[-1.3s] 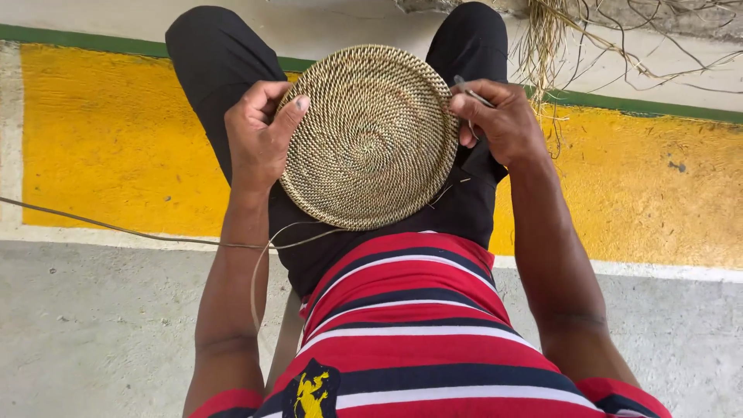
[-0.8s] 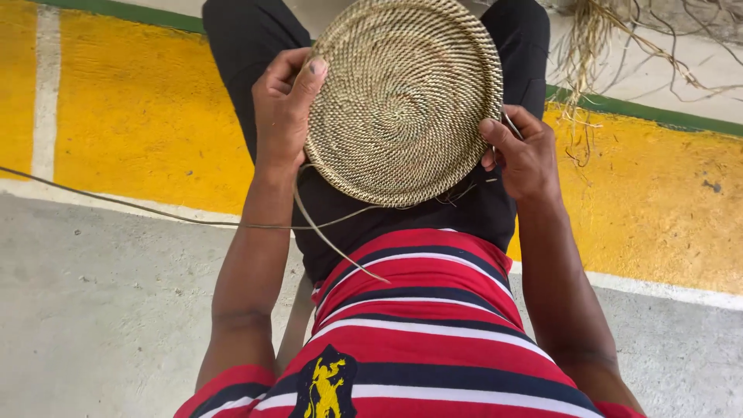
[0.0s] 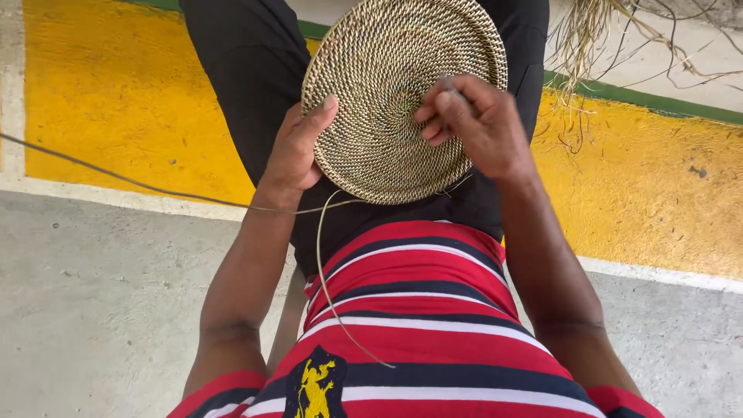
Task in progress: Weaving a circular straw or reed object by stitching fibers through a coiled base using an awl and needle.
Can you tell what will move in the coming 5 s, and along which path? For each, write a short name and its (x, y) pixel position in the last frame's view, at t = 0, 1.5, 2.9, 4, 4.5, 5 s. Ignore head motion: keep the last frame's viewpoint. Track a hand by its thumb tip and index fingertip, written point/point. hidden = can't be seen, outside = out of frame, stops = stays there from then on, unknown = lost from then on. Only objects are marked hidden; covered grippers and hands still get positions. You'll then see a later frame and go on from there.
round woven straw tray: (403, 98) (403, 97) (407, 102) (401, 116) (397, 102) (390, 78)
small metal nippers: (450, 91) (423, 154) (419, 155) (494, 68) (458, 138) (420, 169)
left hand: (327, 103)/(350, 88) (325, 101)/(347, 87) (312, 92)/(352, 77) (310, 91)/(356, 85) (297, 67)/(341, 63) (276, 44)/(327, 30)
right hand: (443, 97)/(430, 101) (423, 144)/(414, 168) (423, 144)/(410, 162) (504, 61)/(482, 74) (451, 145)/(450, 144) (417, 177)/(413, 166)

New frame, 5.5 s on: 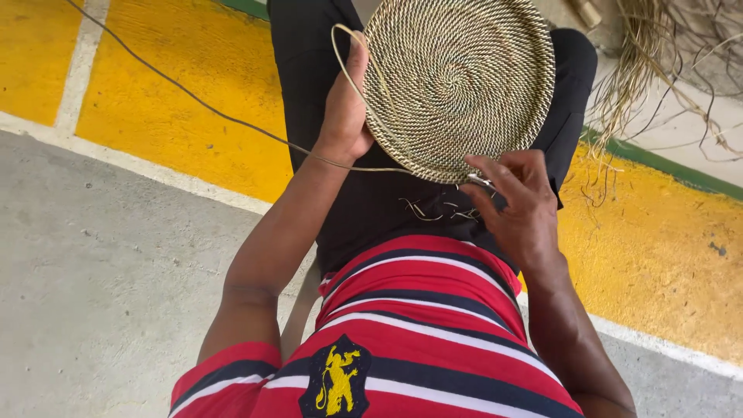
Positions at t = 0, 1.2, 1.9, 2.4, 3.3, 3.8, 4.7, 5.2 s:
round woven straw tray: (456, 81) (470, 82) (460, 80) (471, 87) stops
small metal nippers: (479, 181) (575, 80) (568, 80) (578, 111) (514, 140) (529, 128) (529, 128) (517, 134)
left hand: (352, 41)/(397, 30) (445, 73)/outside (481, 101)/(520, 49) (476, 35)/outside (470, 40)/outside stops
right hand: (465, 189)/(470, 160) (538, 89)/(553, 75) (538, 86)/(544, 75) (583, 110)/(559, 122) (520, 134)/(503, 161) (535, 117)/(510, 139) (533, 116)/(513, 146) (515, 121)/(499, 145)

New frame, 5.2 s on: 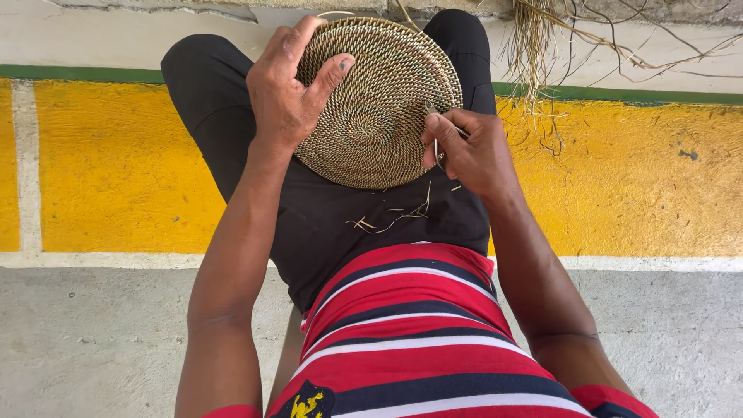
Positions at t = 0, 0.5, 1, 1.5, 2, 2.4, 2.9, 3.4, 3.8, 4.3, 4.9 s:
round woven straw tray: (374, 103) (375, 104) (371, 107) (377, 115) (377, 105) (379, 102) (388, 98) (385, 74) (388, 37) (373, 51) (365, 59)
small metal nippers: (438, 128) (416, 131) (385, 145) (435, 97) (434, 96) (435, 105) (449, 114) (434, 116) (427, 103) (413, 118) (461, 115)
left hand: (353, 61)/(323, 23) (355, 61)/(324, 24) (353, 62)/(322, 25) (369, 103)/(330, 24) (373, 131)/(316, 29) (372, 124)/(307, 30) (353, 122)/(285, 58) (340, 106)/(283, 66) (361, 121)/(304, 80) (354, 95)/(247, 30) (352, 100)/(246, 36)
right hand: (431, 117)/(427, 142) (422, 122)/(415, 143) (416, 124)/(415, 151) (428, 111)/(463, 91) (415, 112)/(457, 90) (403, 128)/(459, 82) (420, 120)/(464, 89) (456, 98)/(468, 75) (465, 64)/(471, 46) (446, 87)/(460, 61) (423, 99)/(446, 81)

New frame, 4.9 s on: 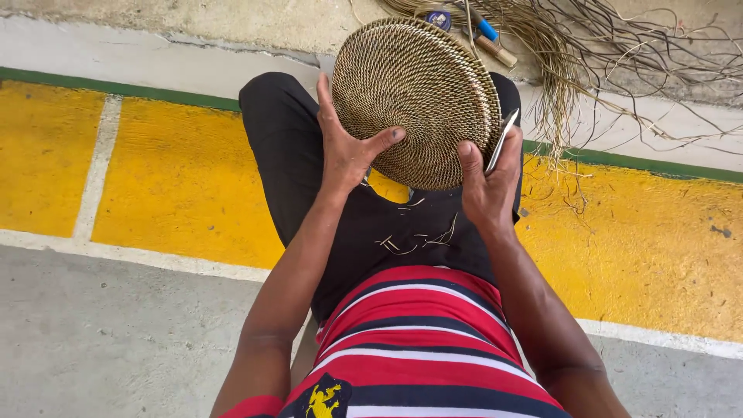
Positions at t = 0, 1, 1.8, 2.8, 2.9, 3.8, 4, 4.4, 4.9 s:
round woven straw tray: (416, 103) (304, 78) (347, 87) (409, 90) (425, 97) (420, 174) (416, 173) (411, 174) (426, 174)
small metal nippers: (503, 139) (483, 46) (456, 58) (456, 58) (456, 58) hidden hidden hidden hidden
left hand: (400, 135)/(320, 76) (252, 128)/(237, 127) (285, 119)/(277, 114) (335, 108)/(318, 95) (359, 121)/(348, 103) (414, 203)/(412, 182) (408, 200)/(392, 180) (402, 211)/(385, 198) (415, 203)/(402, 179)
right hand: (462, 140)/(483, 128) (467, 76)/(487, 71) (459, 92)/(473, 75) (442, 129)/(452, 101) (447, 143)/(452, 118) (454, 212)/(462, 180) (438, 210)/(445, 195) (435, 203)/(442, 193) (459, 213)/(468, 187)

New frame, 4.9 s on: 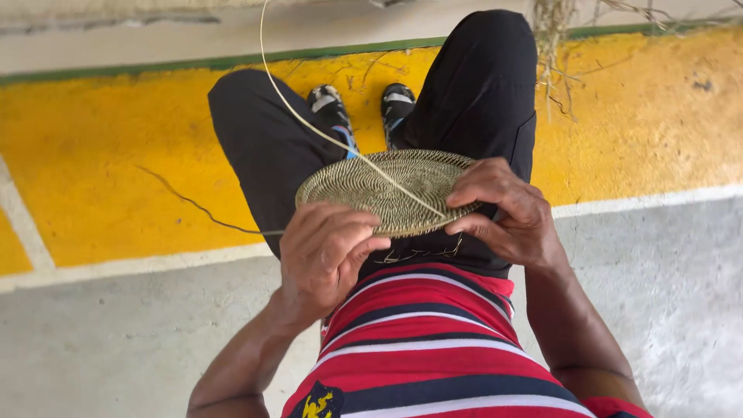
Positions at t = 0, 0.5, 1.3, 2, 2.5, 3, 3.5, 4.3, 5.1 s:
round woven straw tray: (397, 193) (396, 181) (386, 199) (398, 184) (415, 175) (412, 182) (396, 182) (413, 169) (410, 132)
pale weaving fiber strand: (304, 120) (304, 120) (304, 120) (304, 120) (304, 120) (304, 120) (304, 120) (448, 120) (549, 43)
left hand: (391, 242)/(368, 230) (398, 224)/(378, 212) (389, 238)/(354, 243) (429, 217)/(422, 211) (424, 176)/(426, 160) (424, 194)/(411, 187) (421, 193)/(394, 197) (432, 153)/(430, 148) (413, 68)/(438, 58)
right hand: (448, 232)/(457, 197) (449, 223)/(443, 208) (440, 206)/(426, 200) (443, 206)/(457, 183) (454, 172)/(455, 160) (443, 189)/(437, 181) (437, 191)/(433, 183) (446, 94)/(439, 99) outside

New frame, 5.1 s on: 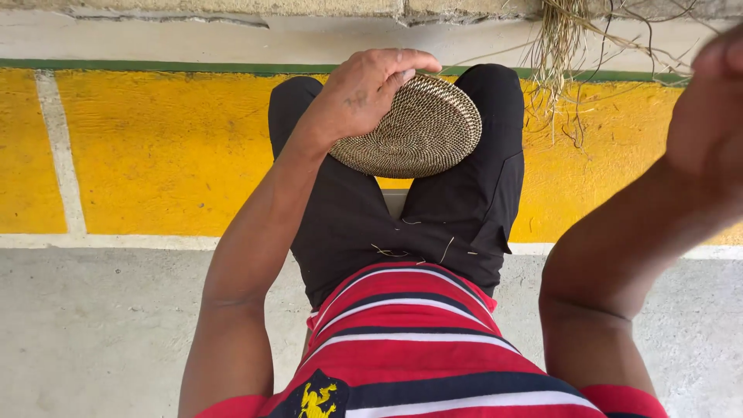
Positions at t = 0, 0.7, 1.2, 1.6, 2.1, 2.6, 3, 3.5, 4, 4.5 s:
round woven straw tray: (406, 125) (387, 163) (387, 147) (396, 137) (409, 130) (406, 131) (399, 129) (400, 142) (386, 148) (384, 149)
blue-handled awl: hidden outside (463, 73) (467, 180) (436, 185) (450, 184) (438, 248) (443, 268) stops
pale weaving fiber strand: (522, 46) (448, 24) (448, 24) (448, 24) (448, 24) (448, 24) (448, 24) (413, 80) (430, 75) (449, 68)
left hand: (413, 68)/(436, 60) (386, 166)/(422, 142) (393, 139)/(415, 111) (407, 127)/(413, 115) (414, 134)/(423, 117) (414, 137)/(421, 123) (406, 117)/(407, 110) (406, 131)/(410, 119) (395, 126)/(413, 111) (395, 130)/(413, 109)

